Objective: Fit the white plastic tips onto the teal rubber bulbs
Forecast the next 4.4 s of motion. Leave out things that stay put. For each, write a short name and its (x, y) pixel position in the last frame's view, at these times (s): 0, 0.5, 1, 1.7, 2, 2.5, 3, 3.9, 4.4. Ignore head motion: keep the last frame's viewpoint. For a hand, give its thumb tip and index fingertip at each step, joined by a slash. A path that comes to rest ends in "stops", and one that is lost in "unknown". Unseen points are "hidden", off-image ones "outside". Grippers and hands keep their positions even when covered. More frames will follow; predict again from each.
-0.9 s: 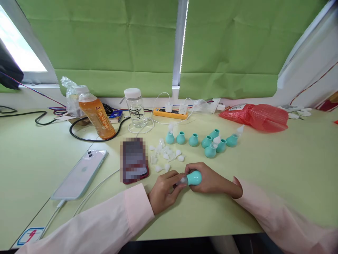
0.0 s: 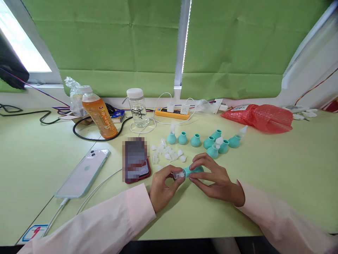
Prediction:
teal rubber bulb: (194, 171) (191, 170) (188, 168) (195, 181) (198, 176) (197, 175) (197, 175) (199, 176) (198, 182)
translucent plastic connector cap: (180, 175) (179, 177) (177, 172) (185, 176) (187, 170) stops
left hand: (183, 178)/(184, 174) (183, 179)/(184, 176) (182, 175)/(181, 172) (181, 175)/(183, 161) (167, 158)/(169, 158) (167, 155)/(167, 158) (180, 165)/(178, 163) (182, 167)/(187, 172) (182, 168)/(187, 177)
right hand: (194, 178)/(190, 179) (192, 176)/(188, 177) (196, 174)/(193, 175) (189, 184)/(183, 176) (190, 177)/(186, 174) (188, 176)/(186, 173) (188, 176)/(187, 175) (188, 175)/(189, 179) (187, 175)/(187, 181)

